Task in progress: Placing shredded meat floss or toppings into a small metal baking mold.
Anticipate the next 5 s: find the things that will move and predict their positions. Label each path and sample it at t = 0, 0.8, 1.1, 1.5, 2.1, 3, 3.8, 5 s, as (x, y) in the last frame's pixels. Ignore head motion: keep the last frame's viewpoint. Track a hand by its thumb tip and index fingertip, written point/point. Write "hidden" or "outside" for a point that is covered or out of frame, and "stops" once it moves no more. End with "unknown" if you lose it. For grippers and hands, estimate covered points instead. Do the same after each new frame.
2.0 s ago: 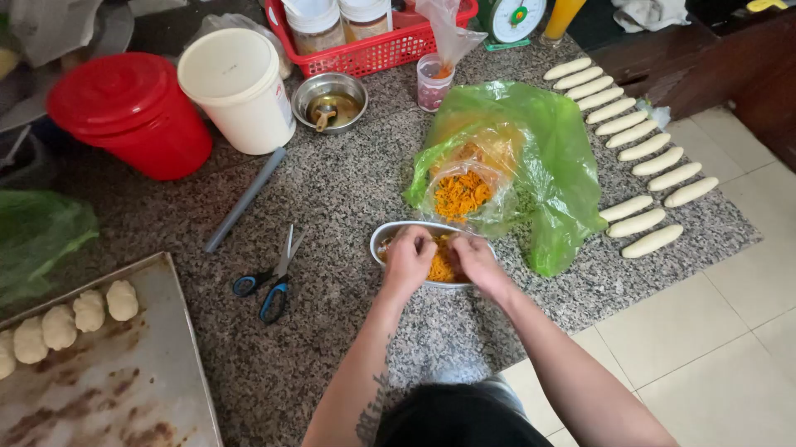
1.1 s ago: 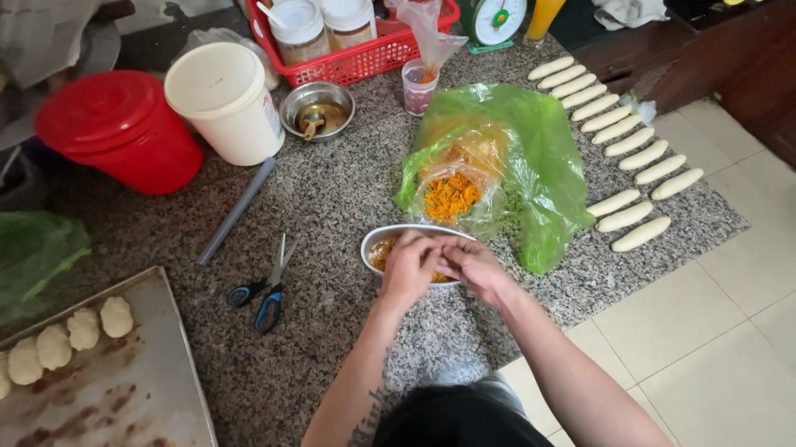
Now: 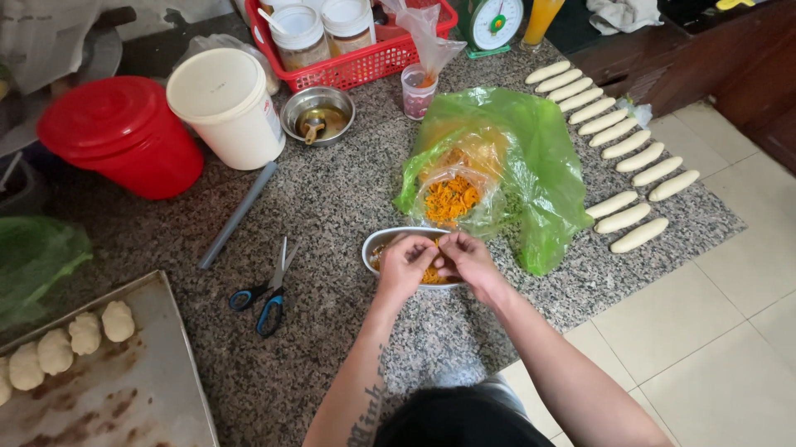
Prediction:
left hand: (435, 253)/(433, 248) (423, 247)/(425, 244) (441, 256)/(436, 243) (433, 248)/(434, 245) (430, 251)/(432, 252) (414, 265)/(421, 266) (412, 257)/(416, 250) (419, 258)/(418, 253)
right hand: (441, 242)/(438, 245) (447, 246)/(446, 236) (446, 250)/(443, 237) (438, 245)/(437, 245) (440, 246)/(440, 259) (433, 270)/(431, 257) (455, 231)/(451, 223) (463, 194)/(471, 186)

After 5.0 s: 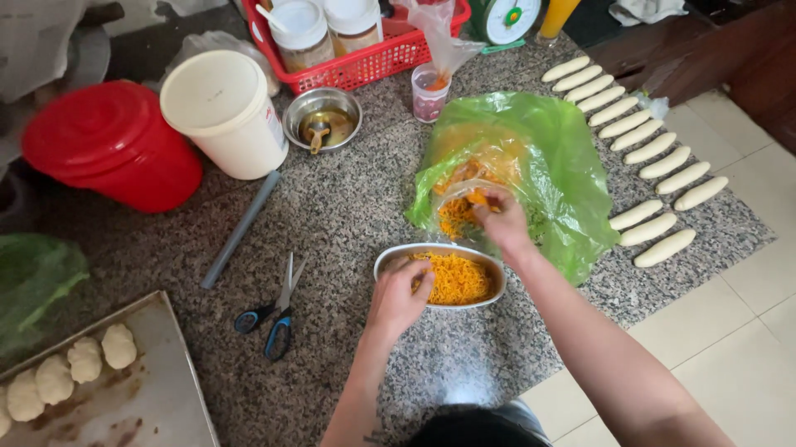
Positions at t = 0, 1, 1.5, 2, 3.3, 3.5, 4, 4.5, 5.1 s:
clump of orange meat floss: hidden (468, 213) (467, 209) (478, 204) (477, 245) (473, 265) (464, 276) (462, 273) (442, 265)
left hand: (432, 276)/(431, 270) (437, 278)/(434, 273) (439, 278)/(435, 271) (443, 280)/(440, 272) (446, 274)/(447, 268) (448, 271)/(447, 265) (457, 282)/(452, 270) (450, 273)/(453, 267) (448, 279)/(442, 276)
right hand: (476, 204)/(484, 194) (447, 230)/(464, 229) (457, 199)/(461, 206) (473, 201)/(473, 216) (483, 223)/(457, 233) (481, 244)/(453, 247) (464, 255)/(452, 258) (463, 256)/(448, 254) (447, 270)/(445, 268)

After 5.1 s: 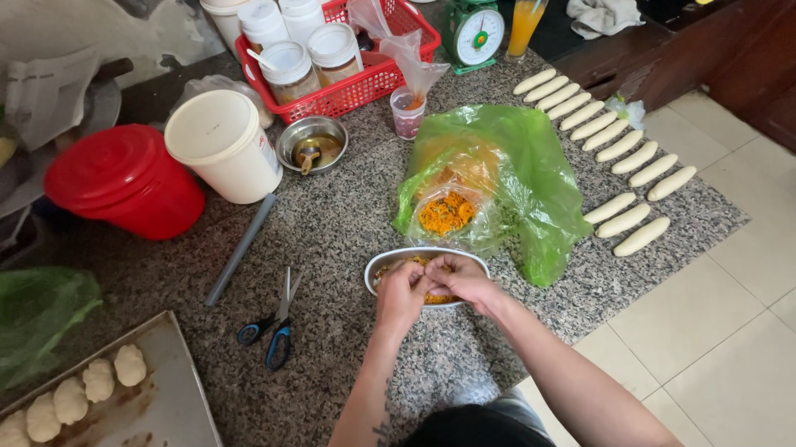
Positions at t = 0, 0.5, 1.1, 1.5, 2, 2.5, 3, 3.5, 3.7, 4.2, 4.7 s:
left hand: (431, 279)/(425, 276) (424, 274)/(423, 271) (421, 272)/(420, 271) (425, 274)/(422, 269) (414, 271)/(415, 267) (420, 277)/(422, 268) (421, 281)/(421, 276) (414, 276)/(415, 272) stops
right hand: (428, 270)/(427, 269) (432, 266)/(431, 272) (430, 268)/(431, 276) (429, 266)/(427, 268) (438, 261)/(434, 265) (427, 278)/(427, 275) (430, 281)/(428, 282) (432, 269)/(429, 280) (434, 269)/(430, 279) (434, 252)/(423, 262) (429, 271)/(420, 264)

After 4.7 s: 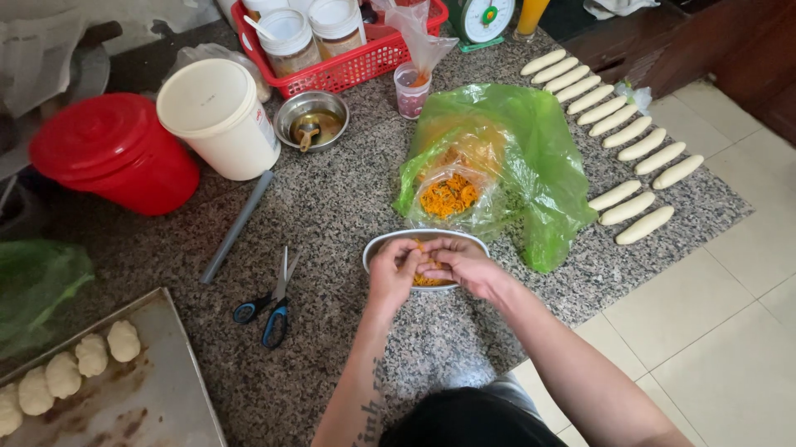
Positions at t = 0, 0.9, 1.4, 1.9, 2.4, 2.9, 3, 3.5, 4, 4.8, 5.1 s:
right hand: (432, 253)/(423, 246) (431, 252)/(426, 261) (430, 260)/(424, 258) (430, 251)/(427, 266) (427, 257)/(425, 264) (430, 260)/(429, 260) (431, 259)/(424, 257) (433, 239)/(427, 256) (431, 247)/(421, 241) (434, 252)/(424, 231) (430, 254)/(420, 241)

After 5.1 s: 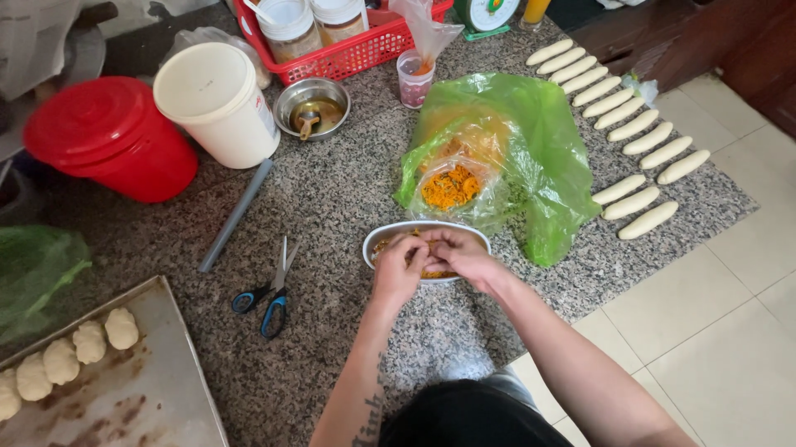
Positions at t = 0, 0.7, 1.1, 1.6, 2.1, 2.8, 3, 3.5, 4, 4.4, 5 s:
clump of orange meat floss: (432, 250) (426, 251) (425, 246) (424, 244) (425, 241) (444, 235) (438, 235) (429, 245) (420, 239) (422, 243) (422, 236)
left hand: (428, 254)/(428, 249) (415, 242)/(417, 240) (409, 237)/(414, 239) (420, 247)/(420, 243) (423, 254)/(423, 252) (403, 251)/(402, 250) (406, 249)/(407, 249) (419, 249)/(421, 237) (418, 248)/(427, 233) (419, 247)/(426, 239) (419, 244)/(418, 246)
right hand: (432, 247)/(422, 234) (431, 242)/(427, 250) (431, 244)/(427, 253) (430, 248)/(424, 251) (431, 240)/(427, 241) (444, 226)/(442, 231) (437, 230)/(435, 238) (438, 234)/(430, 224) (432, 241)/(420, 234) (427, 240)/(423, 237) (431, 230)/(425, 238)

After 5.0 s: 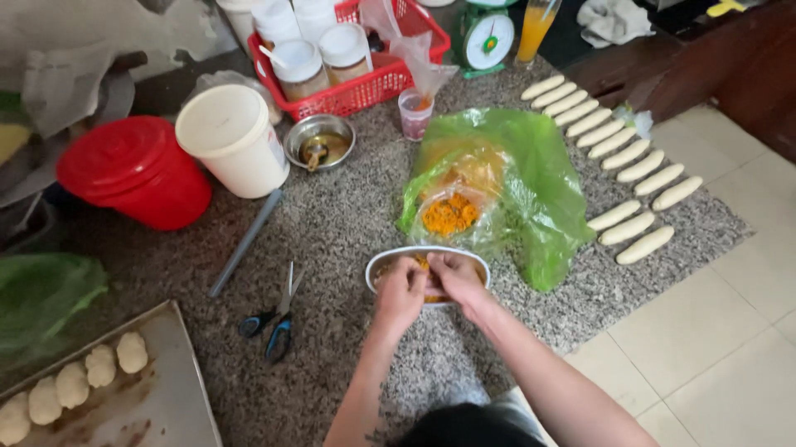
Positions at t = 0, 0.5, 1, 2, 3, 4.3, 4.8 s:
clump of orange meat floss: (425, 267) (425, 265) (455, 254) (455, 263) (437, 274) (436, 271) (442, 267)
right hand: (434, 261)/(428, 269) (445, 255)/(437, 258) (466, 247)/(461, 244) (464, 268)/(450, 253) (447, 269)/(435, 262) (440, 265)/(433, 267) (464, 250)/(451, 252)

